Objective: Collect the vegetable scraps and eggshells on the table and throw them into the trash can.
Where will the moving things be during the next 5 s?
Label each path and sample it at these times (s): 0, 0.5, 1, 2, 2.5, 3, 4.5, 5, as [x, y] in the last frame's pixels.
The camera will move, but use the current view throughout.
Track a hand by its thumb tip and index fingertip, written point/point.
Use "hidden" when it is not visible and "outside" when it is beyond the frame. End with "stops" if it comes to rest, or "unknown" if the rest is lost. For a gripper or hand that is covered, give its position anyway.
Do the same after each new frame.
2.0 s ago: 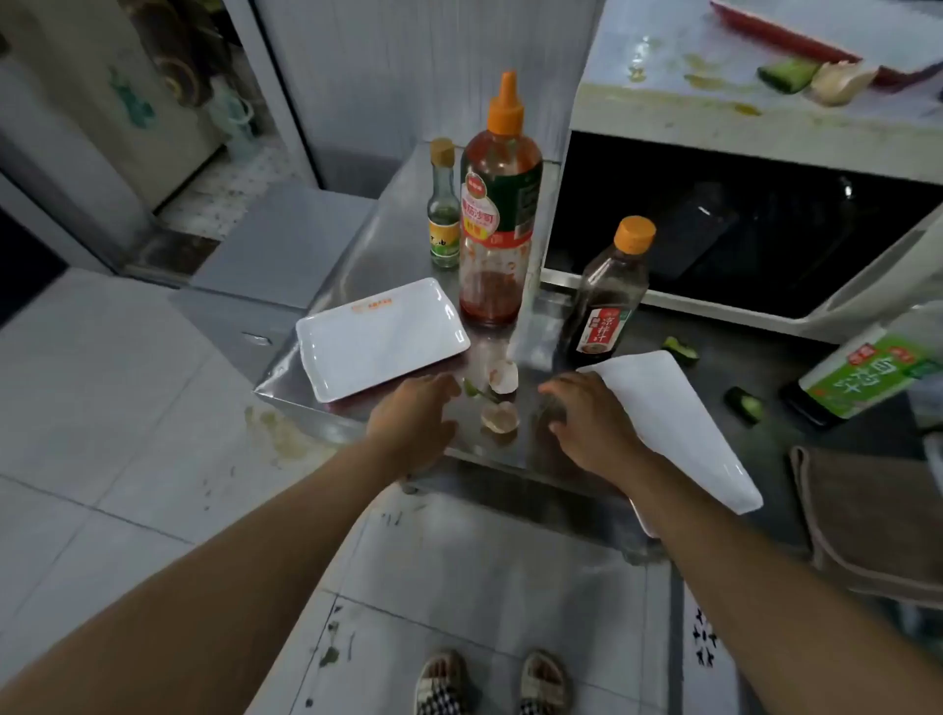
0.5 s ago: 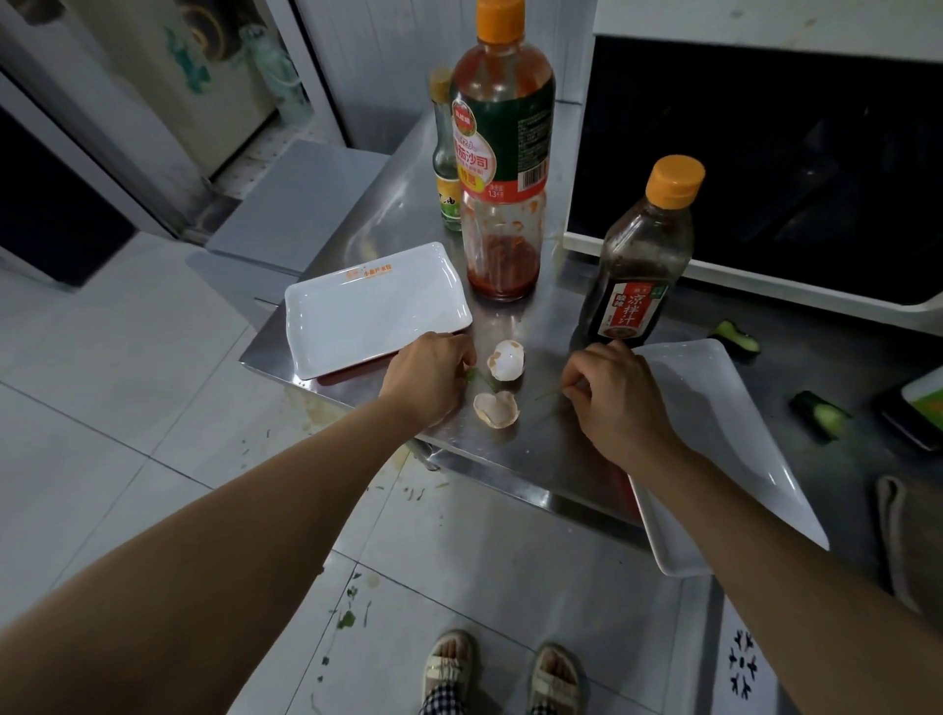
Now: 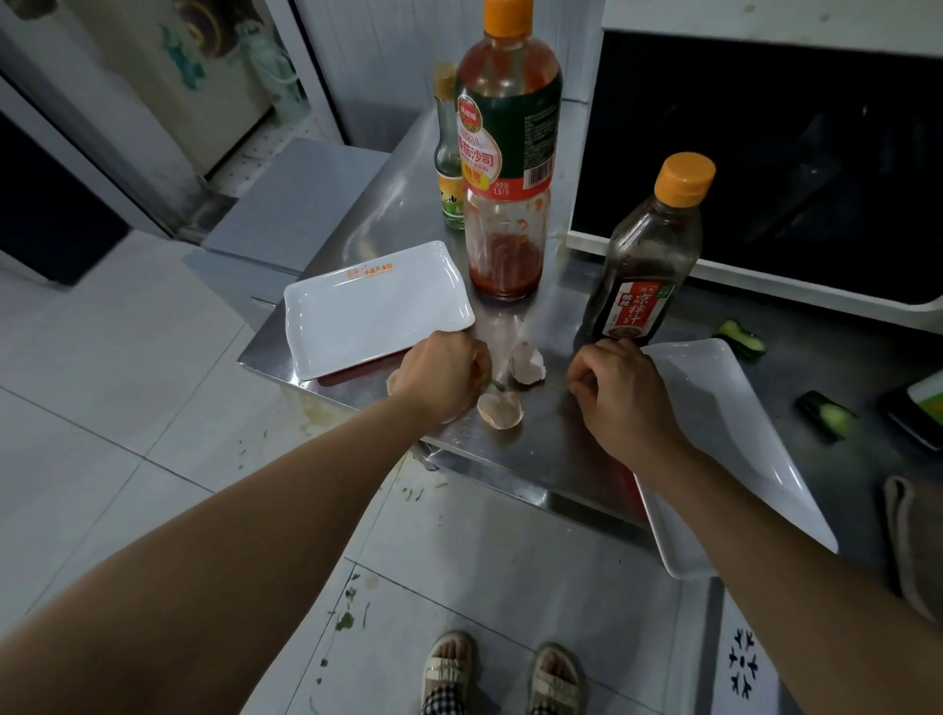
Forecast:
small green vegetable stalk scrap: [495, 386] [499, 381] [477, 369] [589, 294] [653, 293] [685, 309] [736, 350] [715, 337]
thin green vegetable stem: hidden hidden hidden [800, 267] [728, 219] [703, 300] [732, 342] [714, 330]
dark cucumber end piece: [827, 414] [827, 414] [827, 414] [827, 414] [827, 414] [827, 414] [822, 373] [742, 332]
left hand: [471, 381]/[488, 379] [474, 384]/[481, 384] [459, 371]/[479, 370] [626, 259]/[639, 275] [657, 177]/[734, 278] [684, 212]/[757, 300] [730, 326]/[753, 335] [717, 322]/[734, 323]
right hand: [578, 380]/[576, 383] [582, 378]/[580, 381] [591, 373]/[590, 375] [821, 286]/[831, 279] [771, 219]/[789, 190] [858, 297]/[868, 265] [807, 381]/[804, 351] [734, 341]/[732, 305]

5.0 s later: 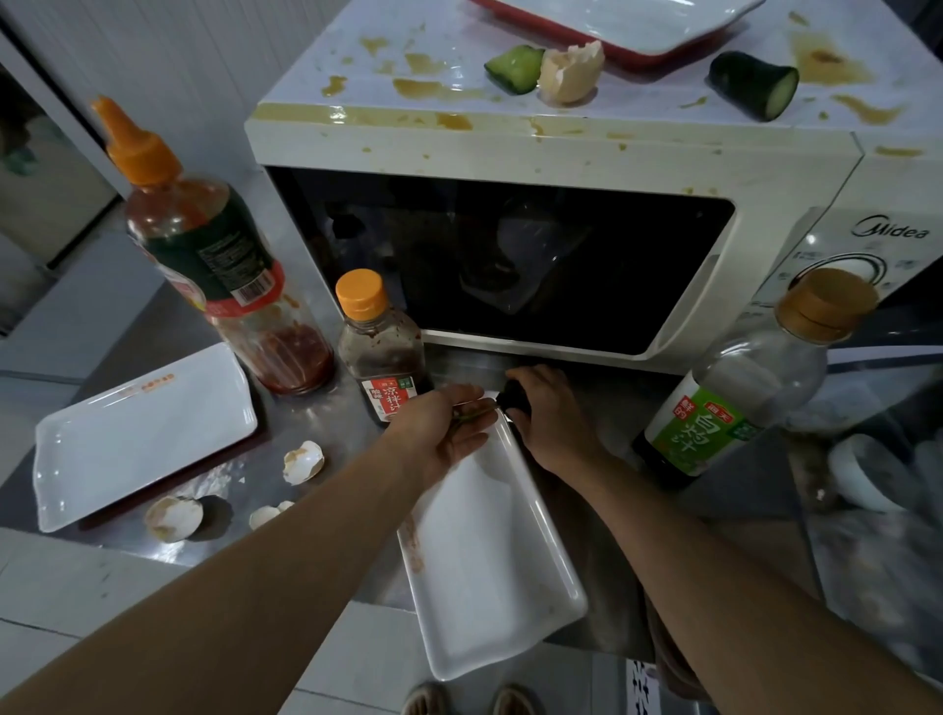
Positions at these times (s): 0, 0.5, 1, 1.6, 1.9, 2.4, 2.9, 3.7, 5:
small green vegetable stalk scrap: [469, 414] [473, 411] [461, 357] [453, 260] [448, 208] [438, 98] [456, 62] [461, 61] [487, 79]
thin green vegetable stem: [473, 405] [479, 405] [470, 348] hidden hidden hidden [458, 51] [465, 50] [492, 70]
dark cucumber end piece: [513, 397] [521, 391] [559, 338] [721, 177] [785, 36] [752, 26] [721, 71] [760, 34] [708, 71]
dark green cucumber stub: [753, 84] [753, 84] [753, 84] [753, 84] [753, 84] hidden hidden [791, 19] [700, 58]
left hand: [476, 396]/[488, 396] [475, 392]/[490, 386] [465, 344]/[495, 317] [507, 224]/[525, 170] [509, 130]/[523, 117] [485, 31]/[493, 52] [495, 11]/[508, 13] [495, 14]/[512, 13] [525, 25]/[549, 26]
right hand: [512, 403]/[510, 368] [522, 395]/[519, 374] [558, 350]/[547, 310] [702, 187]/[715, 121] [765, 58]/outside [765, 29]/outside [716, 84]/[733, 50] [749, 45]/outside [673, 104]/[669, 44]

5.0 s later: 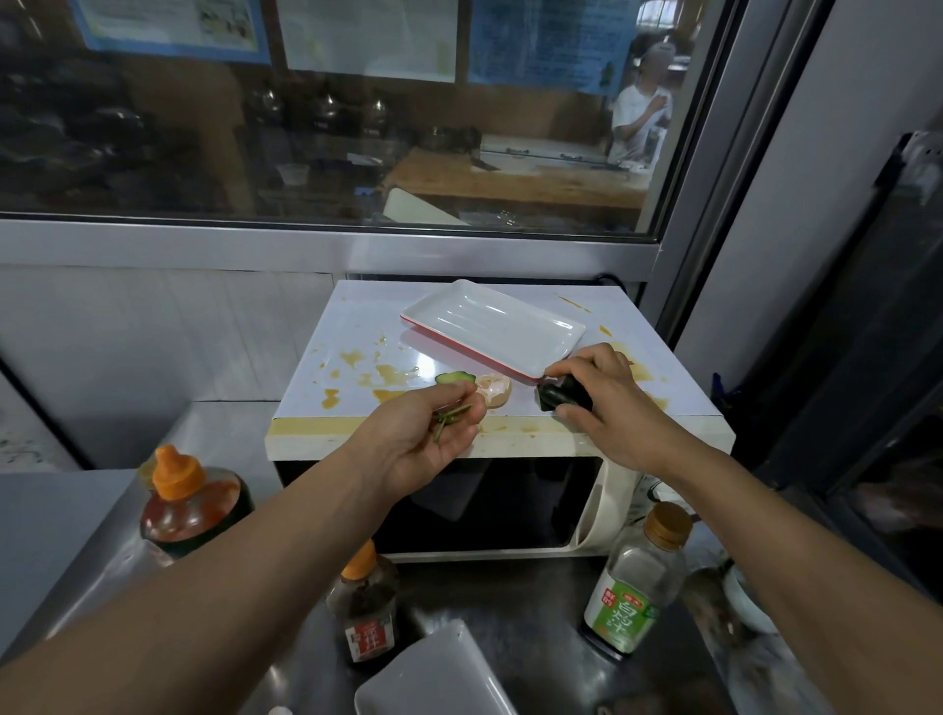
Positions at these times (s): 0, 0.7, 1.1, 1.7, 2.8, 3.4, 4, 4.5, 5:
dark cucumber end piece: [569, 389] [572, 390] [574, 386] [566, 364] [565, 362] [579, 359] [631, 475] outside hidden
cucumber wedge scrap: [550, 395] [555, 399] [561, 398] [553, 379] [552, 376] [561, 374] [605, 486] outside hidden
dark green cucumber stub: [563, 385] [565, 386] [567, 385] [555, 364] [554, 361] [569, 360] [612, 482] outside hidden
light green cucumber chunk: [455, 379] [455, 379] [455, 379] [455, 379] [458, 366] [467, 376] [481, 469] outside hidden
left hand: [470, 389]/[482, 386] [466, 387]/[475, 387] [456, 385]/[466, 384] [444, 376]/[444, 357] [470, 380]/[454, 368] [483, 376]/[472, 386] [497, 472]/[482, 482] outside unknown
right hand: [554, 405]/[544, 371] [545, 416]/[544, 381] [557, 414]/[548, 369] [539, 396]/[541, 349] [532, 391]/[540, 347] [541, 398]/[545, 342] [583, 517]/[589, 438] outside unknown

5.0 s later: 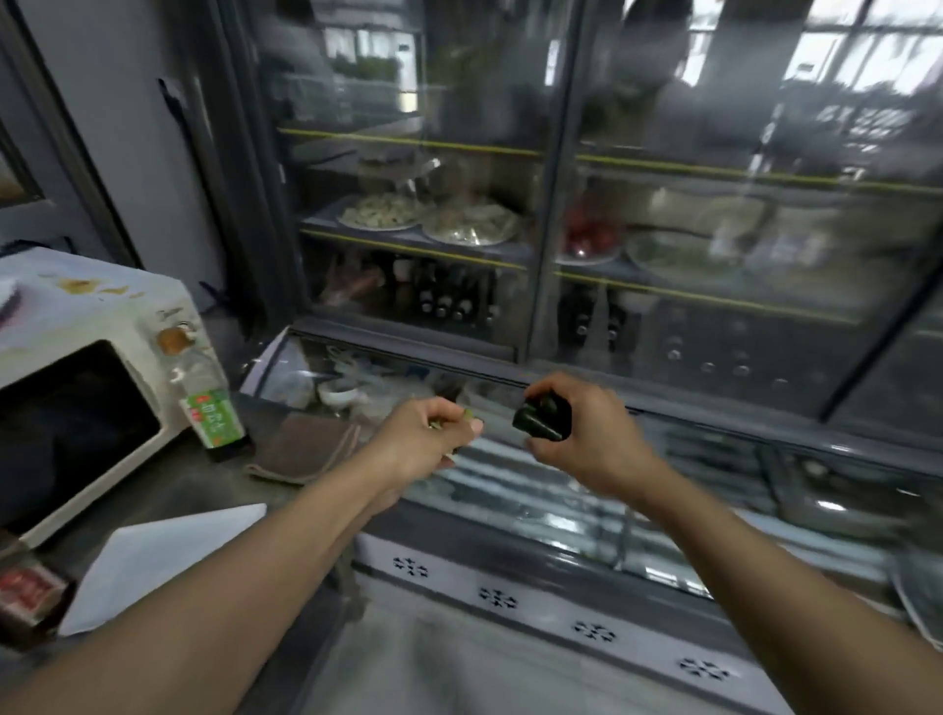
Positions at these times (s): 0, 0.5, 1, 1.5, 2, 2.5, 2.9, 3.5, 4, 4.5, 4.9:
dark cucumber end piece: [550, 408] outside outside hidden hidden hidden hidden outside outside outside outside
cucumber wedge scrap: [535, 423] outside outside hidden hidden hidden hidden outside outside outside outside
dark green cucumber stub: [541, 413] outside outside hidden hidden hidden hidden outside outside outside outside
light green cucumber chunk: [467, 417] outside outside outside hidden hidden outside outside outside outside outside
left hand: [480, 420]/[475, 421] outside outside outside unknown
right hand: [521, 440]/[521, 395] outside outside unknown

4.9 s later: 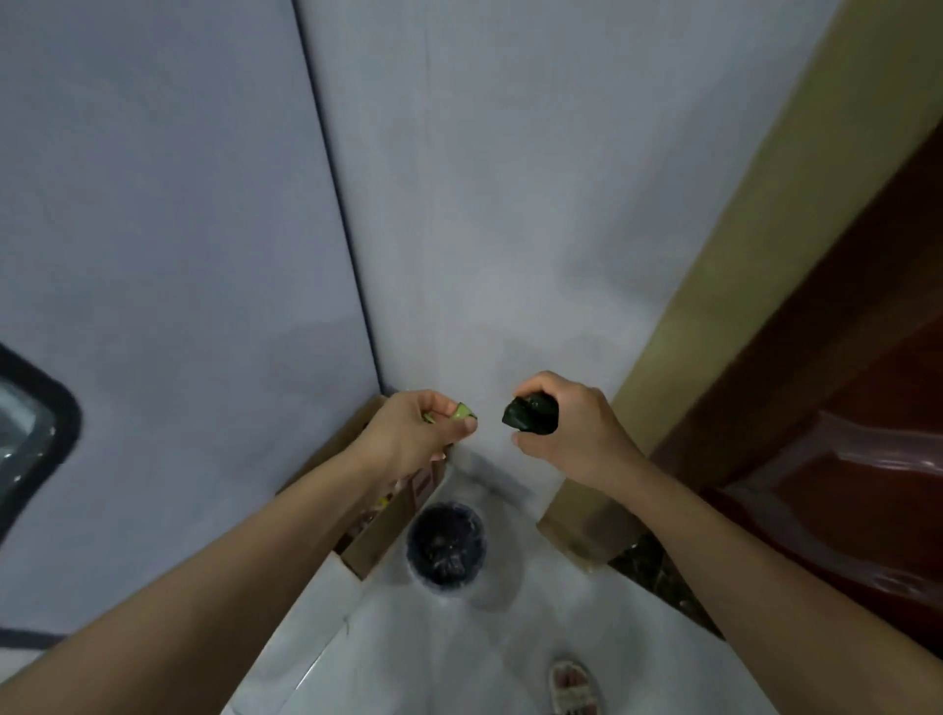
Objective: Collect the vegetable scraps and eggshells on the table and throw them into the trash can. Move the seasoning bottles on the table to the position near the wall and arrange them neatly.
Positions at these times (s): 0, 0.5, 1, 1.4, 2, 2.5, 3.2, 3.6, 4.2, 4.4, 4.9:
dark cucumber end piece: [538, 407] [518, 397] [490, 447] [480, 475] [461, 526] hidden hidden hidden hidden hidden hidden
cucumber wedge scrap: [522, 417] [512, 410] [486, 459] [478, 485] [460, 533] hidden hidden hidden hidden hidden hidden
dark green cucumber stub: [530, 411] [515, 403] [488, 453] [479, 480] [461, 529] hidden hidden hidden hidden hidden hidden
light green cucumber chunk: [463, 413] [465, 432] [450, 484] [452, 512] [444, 551] hidden hidden hidden hidden hidden hidden
left hand: [476, 420]/[467, 420] [478, 431]/[470, 439] [461, 485]/[456, 488] [461, 510]/[457, 514] [450, 549]/[443, 551] [443, 555]/[429, 544] [461, 554]/[429, 537] [454, 554]/[412, 533] [438, 583]/[363, 563] [420, 627]/[327, 617] outside
right hand: [517, 433]/[516, 398] [513, 427]/[502, 402] [488, 477]/[476, 452] [480, 501]/[469, 480] [462, 543]/[450, 524] [460, 557]/[443, 530] [480, 538]/[452, 512] [487, 524]/[449, 497] [486, 537]/[421, 505] [471, 565]/[396, 529] outside

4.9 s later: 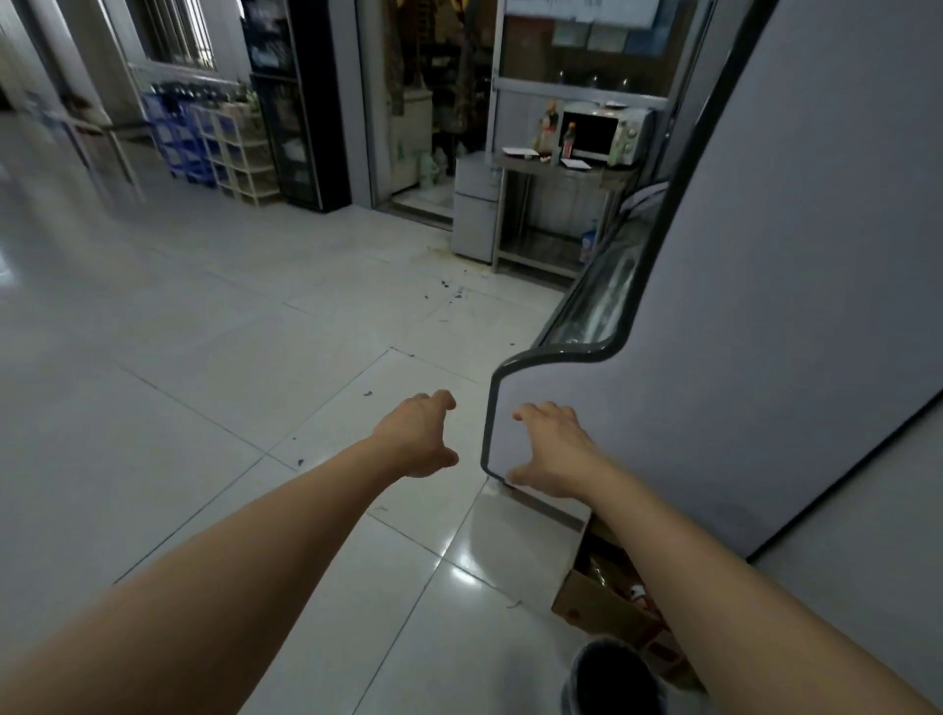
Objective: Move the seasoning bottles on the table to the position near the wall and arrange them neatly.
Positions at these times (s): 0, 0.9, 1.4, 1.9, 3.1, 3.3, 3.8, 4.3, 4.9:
left hand: [458, 452]/[450, 395] [332, 271]/[335, 238] [367, 210]/[369, 183] [387, 166]/[393, 146] [478, 126]/[482, 116] [486, 119]/[490, 110] [504, 116]/[507, 111] [523, 123]/[524, 117] [527, 140]/[528, 136]
right hand: [504, 471]/[513, 406] [370, 277]/[387, 241] [398, 217]/[413, 190] [408, 173]/[425, 151] [496, 128]/[506, 115] [501, 122]/[512, 111] [518, 120]/[528, 110] [536, 123]/[543, 116] [543, 137]/[550, 134]

